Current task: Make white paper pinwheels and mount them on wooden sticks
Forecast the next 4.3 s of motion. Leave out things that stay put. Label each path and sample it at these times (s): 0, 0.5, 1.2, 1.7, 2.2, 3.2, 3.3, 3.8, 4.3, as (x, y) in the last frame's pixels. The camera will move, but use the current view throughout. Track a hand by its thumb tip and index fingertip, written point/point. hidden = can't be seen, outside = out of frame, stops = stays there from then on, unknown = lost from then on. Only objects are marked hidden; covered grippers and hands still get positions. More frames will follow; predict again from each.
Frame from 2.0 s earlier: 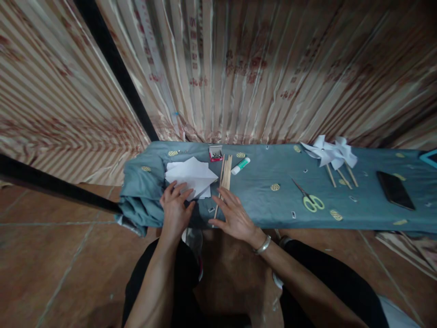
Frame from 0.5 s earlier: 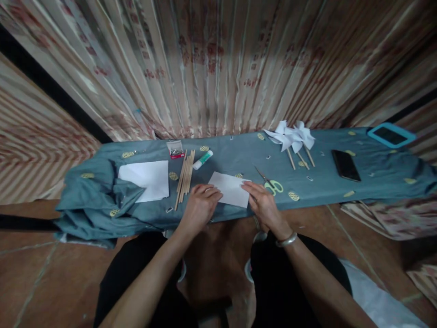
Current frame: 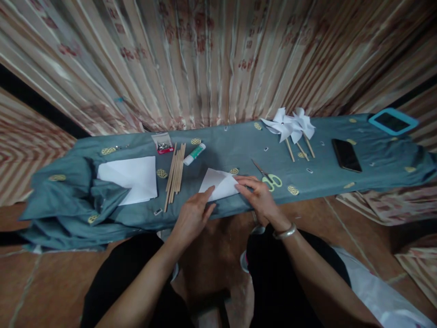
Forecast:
left hand: (213, 204)/(214, 188) (220, 216)/(222, 197) (217, 221)/(218, 200) (216, 222)/(218, 200) (213, 219)/(216, 198) (195, 229)/(202, 208) stops
right hand: (235, 186)/(232, 186) (220, 175)/(218, 176) (222, 173)/(220, 176) (223, 173)/(219, 175) (220, 176)/(221, 168) (245, 179)/(248, 166) (246, 179)/(248, 166) (249, 175)/(245, 161) (216, 172)/(213, 169)

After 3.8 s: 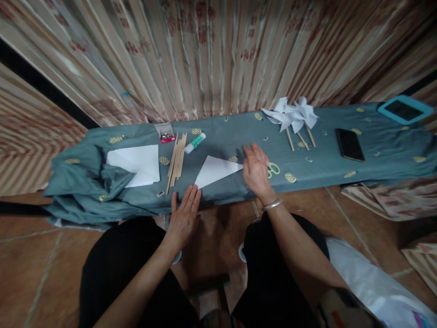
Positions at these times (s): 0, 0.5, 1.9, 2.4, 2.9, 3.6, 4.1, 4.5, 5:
square white paper sheet: (216, 170) (211, 171) (225, 167) (229, 170) (222, 172) (224, 169) (228, 167) (223, 166) (222, 166)
left hand: (196, 212)/(201, 190) (195, 212)/(201, 191) (219, 196)/(221, 176) (208, 178)/(221, 175) (213, 183)/(219, 182) (210, 178)/(211, 166) (217, 175)/(221, 161) (226, 193)/(229, 174) (226, 195)/(228, 174)
right hand: (246, 162)/(242, 149) (215, 160)/(212, 157) (245, 172)/(240, 172) (254, 175)/(245, 175) (238, 181)/(230, 172) (234, 180)/(230, 183) (237, 172)/(239, 164) (237, 170)/(234, 166) (235, 169)/(231, 166)

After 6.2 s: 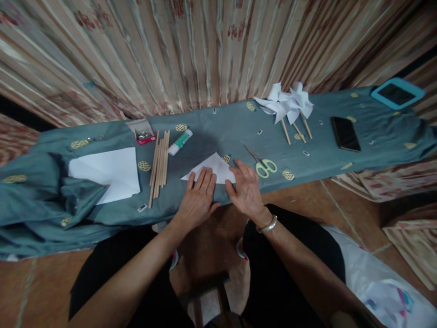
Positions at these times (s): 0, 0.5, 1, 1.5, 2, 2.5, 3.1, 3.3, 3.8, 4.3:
square white paper sheet: (214, 169) (215, 172) (215, 170) (215, 170) (213, 175) (214, 177) (199, 155) (191, 148) (165, 131) (178, 136)
scissors with light green handles: (262, 163) (262, 163) (262, 163) (262, 163) (262, 163) (262, 163) (259, 163) (254, 164) (224, 194) (222, 194)
left hand: (218, 201)/(215, 176) (196, 206)/(191, 181) (195, 207)/(190, 182) (196, 205)/(190, 180) (185, 183)/(175, 164) (196, 185)/(193, 186) (177, 162)/(176, 159) (171, 156)/(169, 155) (146, 147)/(146, 150) (158, 151)/(158, 151)
right hand: (227, 180)/(229, 168) (249, 182)/(245, 172) (247, 175)/(239, 172) (232, 179)/(232, 172) (240, 176)/(238, 175) (251, 171)/(247, 162) (261, 169)/(260, 162) (253, 169)/(254, 163) (225, 200)/(217, 190) (220, 203)/(210, 194)

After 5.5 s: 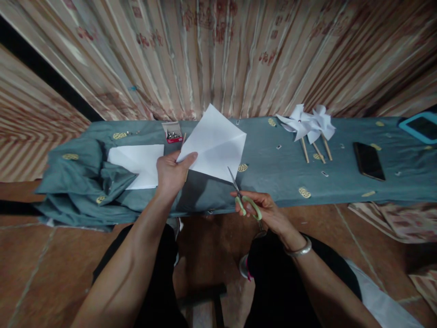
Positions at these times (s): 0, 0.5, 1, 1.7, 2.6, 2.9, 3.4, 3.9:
square white paper sheet: (215, 145) (214, 145) (219, 150) (222, 153) (225, 155) stops
scissors with light green handles: (242, 198) (241, 197) (241, 196) (242, 195) (257, 200) (255, 198) (256, 200) (252, 198)
left hand: (197, 154)/(194, 155) (196, 154)/(194, 154) (201, 158)/(199, 159) (203, 161)/(201, 162) (207, 163)/(202, 163) stops
right hand: (240, 205)/(230, 195) (238, 207)/(230, 196) (238, 204)/(229, 195) (238, 204)/(232, 196) (241, 207)/(239, 200) (241, 205)/(235, 195) (240, 205)/(237, 199) (237, 205)/(232, 195)

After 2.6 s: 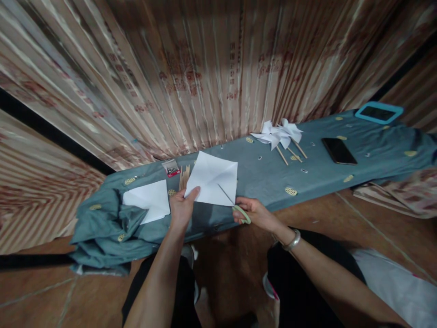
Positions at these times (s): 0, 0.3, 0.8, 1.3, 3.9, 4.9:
square white paper sheet: (214, 178) (214, 178) (215, 180) (215, 180) (201, 175) (200, 172)
scissors with light green handles: (235, 206) (235, 205) (236, 206) (235, 206) (231, 198) (223, 216)
left hand: (201, 188)/(198, 188) (201, 187)/(198, 187) (202, 188)/(200, 189) (201, 189)/(199, 188) (208, 187)/(198, 180) (206, 182)/(201, 178)
right hand: (232, 216)/(233, 211) (232, 214)/(230, 208) (232, 215)/(232, 211) (230, 215)/(228, 208) (223, 208)/(224, 200) (217, 223)/(215, 224)

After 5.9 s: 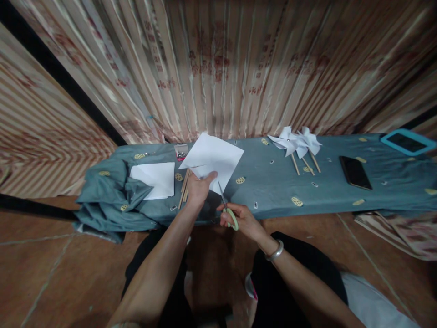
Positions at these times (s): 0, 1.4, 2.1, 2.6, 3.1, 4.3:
square white paper sheet: (212, 161) (216, 162) (217, 164) (220, 166) (222, 166) (225, 169)
left hand: (217, 173)/(212, 170) (219, 175)/(214, 171) (220, 176)/(215, 174) (223, 178)/(218, 176) (223, 180)/(217, 175) (224, 182)/(220, 179)

